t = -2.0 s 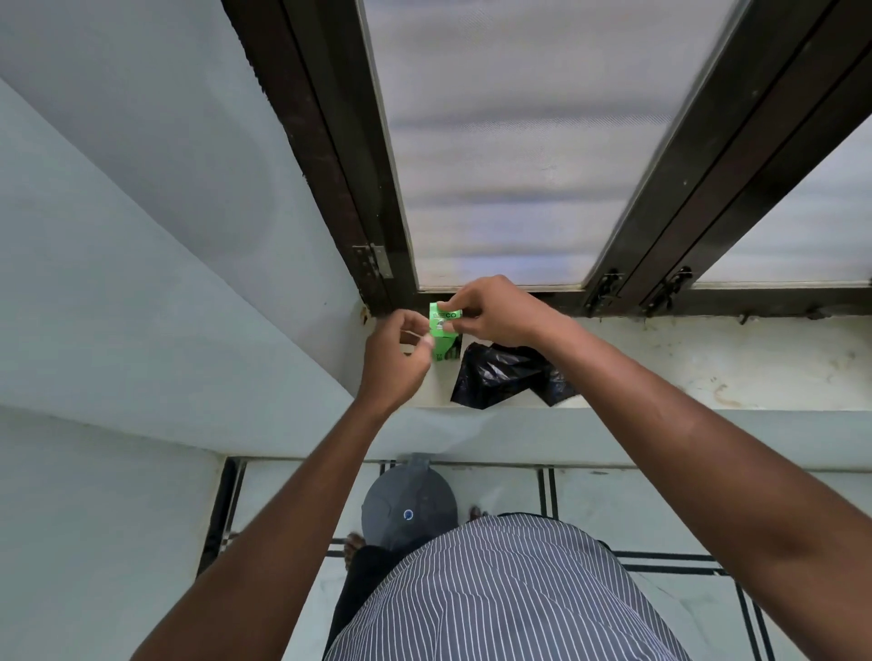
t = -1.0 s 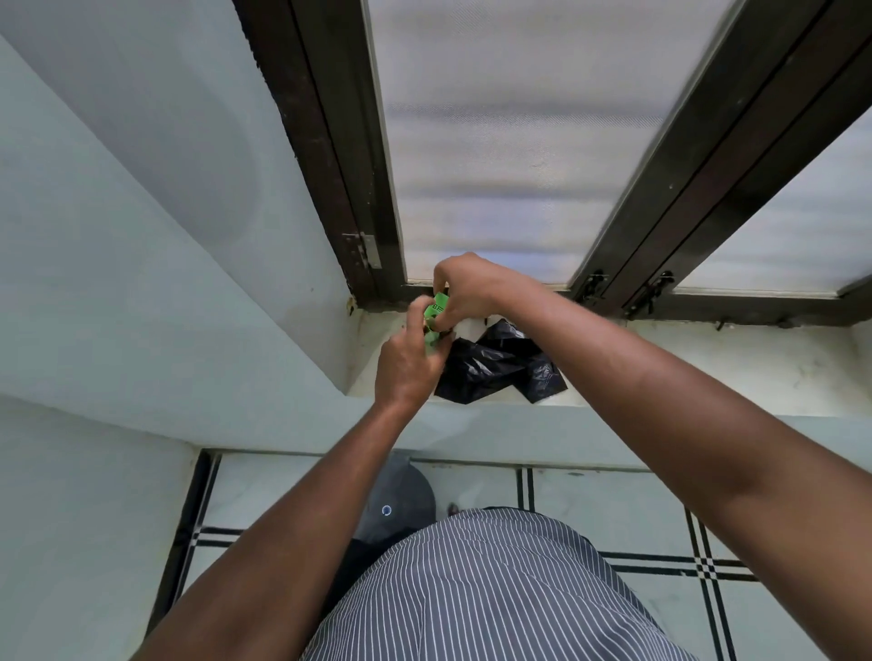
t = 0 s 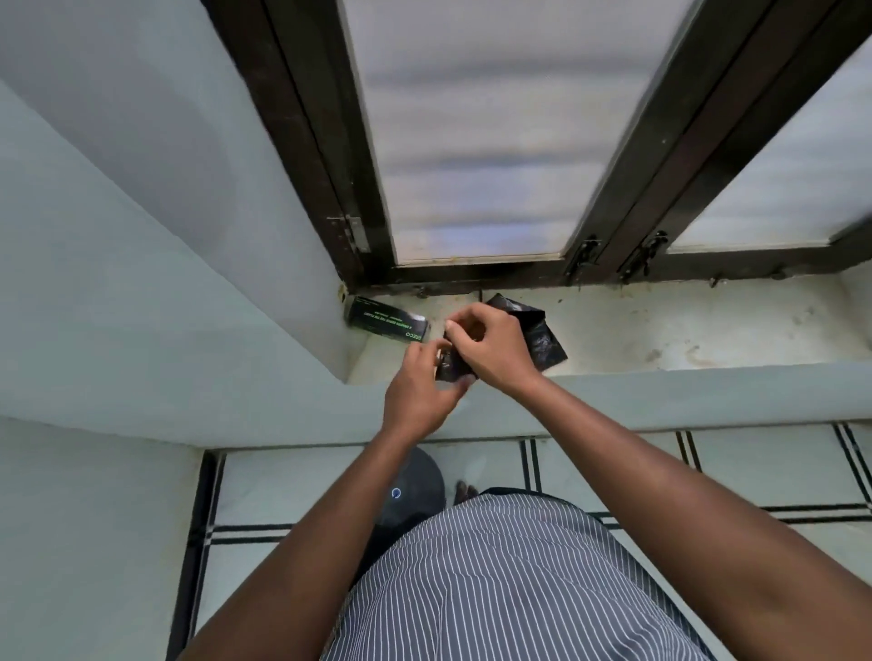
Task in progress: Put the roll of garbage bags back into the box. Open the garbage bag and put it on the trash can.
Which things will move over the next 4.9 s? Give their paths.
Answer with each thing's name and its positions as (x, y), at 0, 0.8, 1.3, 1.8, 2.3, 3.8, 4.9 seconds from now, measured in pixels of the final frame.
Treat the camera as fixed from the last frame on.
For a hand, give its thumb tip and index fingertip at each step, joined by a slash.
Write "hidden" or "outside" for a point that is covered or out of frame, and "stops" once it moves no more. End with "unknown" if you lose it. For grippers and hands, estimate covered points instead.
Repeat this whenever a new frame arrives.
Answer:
black garbage bag: (518, 338) (512, 370) outside hidden hidden hidden hidden
left hand: (471, 375)/(450, 351) (486, 365)/(465, 364) (407, 542)/(410, 517) outside outside outside outside
right hand: (450, 323)/(449, 327) (500, 381)/(508, 387) (406, 526)/(394, 522) outside outside outside outside

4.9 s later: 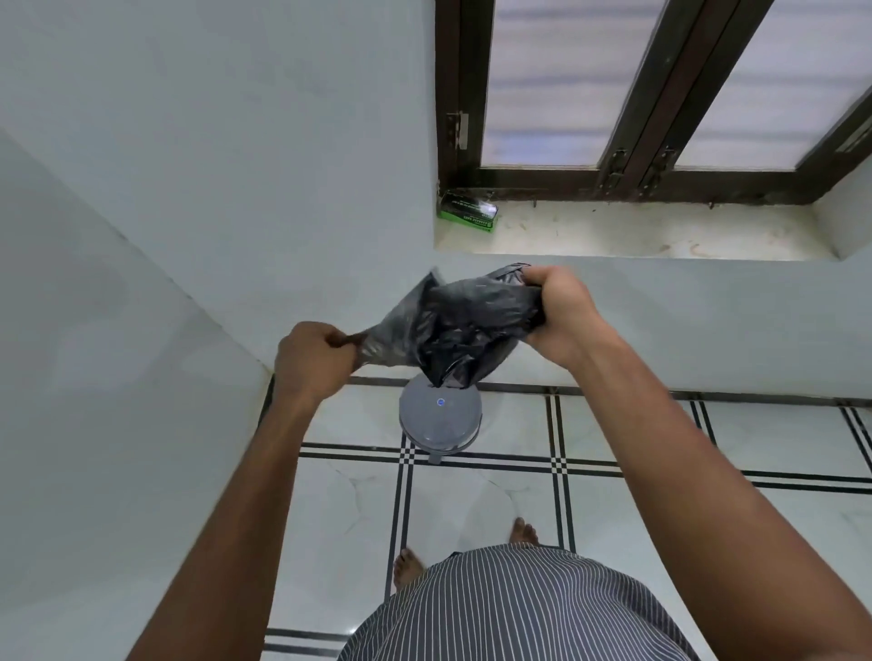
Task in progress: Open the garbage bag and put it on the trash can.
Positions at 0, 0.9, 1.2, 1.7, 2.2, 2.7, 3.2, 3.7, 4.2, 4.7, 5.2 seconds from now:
black garbage bag: (454, 327) (430, 400) (442, 357) (435, 342) (464, 383) (441, 367) (452, 396) (444, 285) (434, 326) (439, 369) (480, 422)
left hand: (358, 349)/(355, 360) (418, 368)/(403, 361) (371, 339)/(365, 355) (407, 305)/(422, 322) (418, 369)/(400, 380) (415, 311)/(427, 316) (381, 380)/(370, 381) (368, 343)/(362, 322) (360, 388)/(357, 371) (357, 331)/(358, 312) (459, 359)/(447, 317)
right hand: (515, 278)/(505, 279) (480, 289)/(460, 307) (483, 286)/(507, 315) (447, 306)/(484, 254) (504, 257)/(491, 291) (426, 333)/(454, 240) (508, 358)/(535, 353) (500, 339)/(505, 340) (513, 376)/(513, 377) (535, 327)/(534, 329) (509, 342)/(502, 331)

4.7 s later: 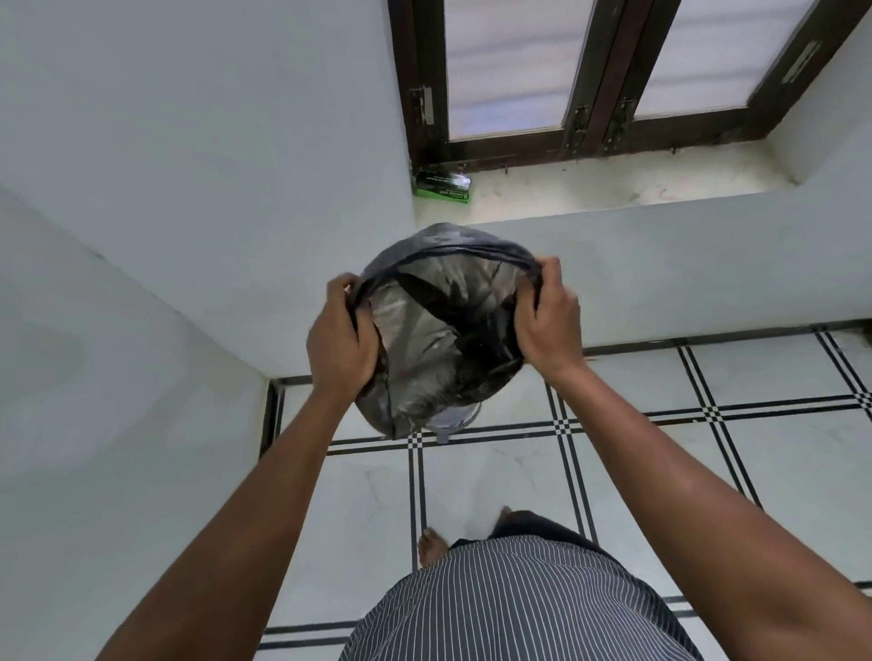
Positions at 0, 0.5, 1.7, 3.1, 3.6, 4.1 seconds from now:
black garbage bag: (440, 327) (485, 373) (482, 417) (439, 375) stops
left hand: (357, 301)/(354, 284) (457, 316)/(440, 279) (446, 403)/(460, 411) (420, 373)/(410, 375) (409, 347)/(414, 356) (410, 348)/(417, 354)
right hand: (526, 274)/(524, 277) (503, 293)/(494, 285) (513, 371)/(492, 388) (462, 351)/(467, 361) (478, 345)/(471, 358) (488, 351)/(481, 356)

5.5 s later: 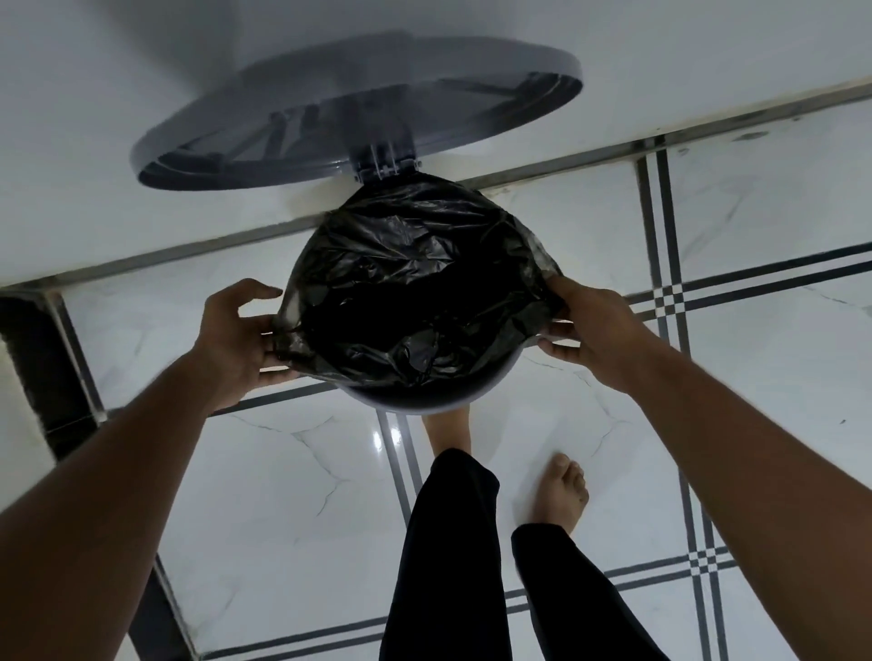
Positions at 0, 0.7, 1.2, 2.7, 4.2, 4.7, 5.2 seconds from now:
black garbage bag: (416, 284) (421, 287) (418, 302) (413, 296) (436, 281) (434, 273) (437, 291)
left hand: (283, 302)/(303, 325) (299, 359)/(301, 366) (321, 408)/(324, 392) (289, 285)/(313, 311) (452, 306)/(436, 289) (438, 287)/(401, 274) (427, 294)/(387, 286)
right hand: (541, 279)/(533, 302) (553, 308)/(527, 316) (544, 357)/(538, 349) (532, 291)/(525, 285) (527, 305)/(525, 312) (527, 307)/(524, 315) (550, 265)/(547, 278)

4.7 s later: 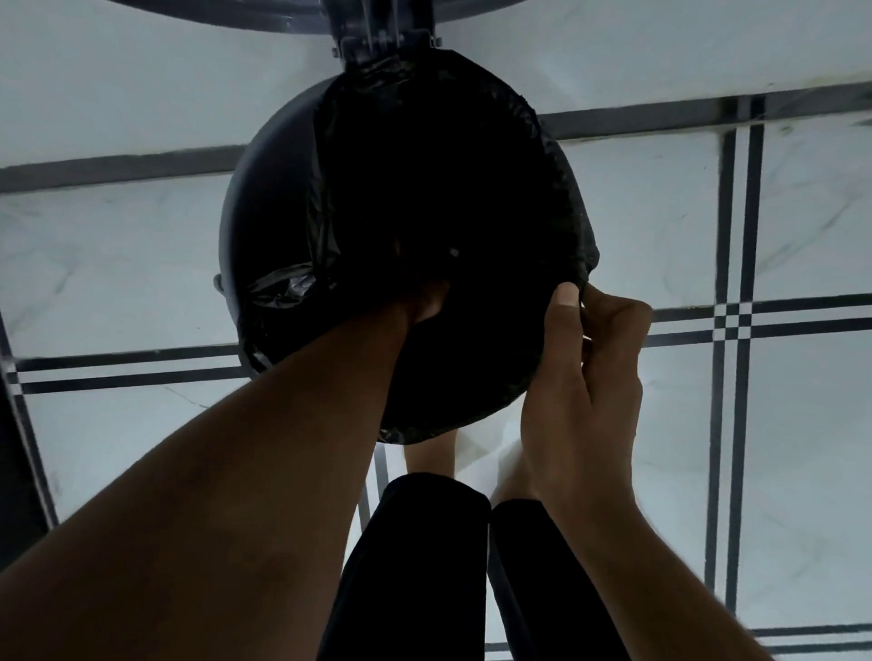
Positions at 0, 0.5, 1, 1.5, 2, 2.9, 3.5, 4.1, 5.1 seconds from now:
black garbage bag: (439, 238) (436, 250) (388, 254) (385, 248) (385, 254) (408, 256) (410, 251) (406, 251) (410, 236)
left hand: (443, 264)/(400, 244) (415, 245)/(349, 222) (214, 98)/(262, 165) (269, 93)/(284, 149) (232, 225)/(250, 281) (257, 380)/(281, 363) (312, 406)/(311, 400) (239, 270)/(192, 261) (446, 278)/(404, 245)
right hand: (575, 292)/(568, 306) (627, 226)/(611, 252) (568, 80)/(525, 143) (543, 117)/(522, 172) (601, 182)/(576, 221) (550, 354)/(535, 364) (538, 384)/(536, 384) (578, 264)/(606, 258) (591, 299)/(598, 260)

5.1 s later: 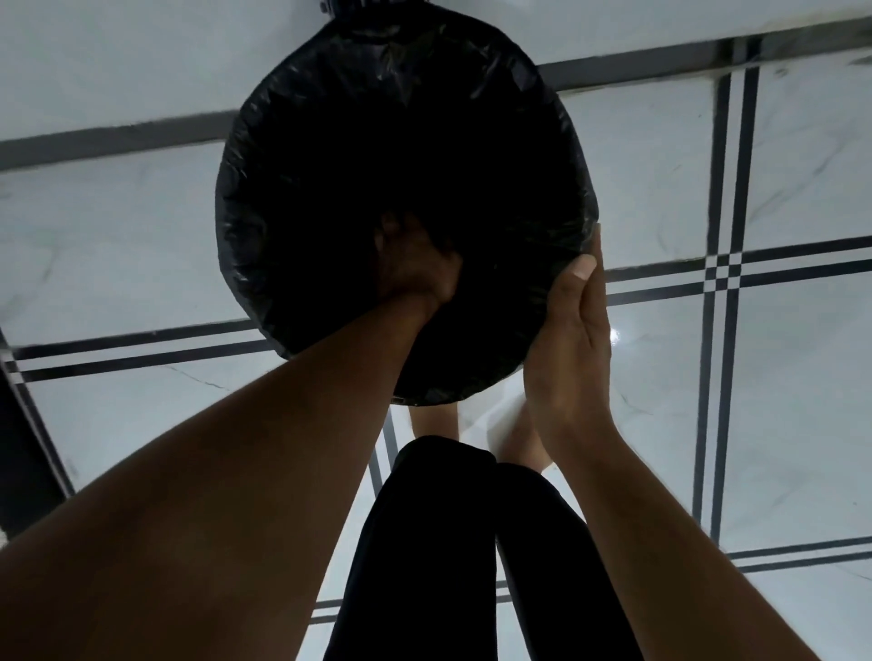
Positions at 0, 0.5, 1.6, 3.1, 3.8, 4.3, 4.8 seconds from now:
left hand: (442, 243)/(397, 211) (417, 230)/(417, 209) (310, 402)/(342, 381) (322, 386)/(341, 356) (342, 395)/(357, 368) (340, 404)/(353, 385) (201, 292)/(255, 290)
right hand: (592, 257)/(597, 218) (609, 152)/(606, 134) (565, 325)/(539, 305) (565, 310)/(547, 301) (536, 335)/(520, 328) (541, 337)/(535, 331) (594, 226)/(551, 237)

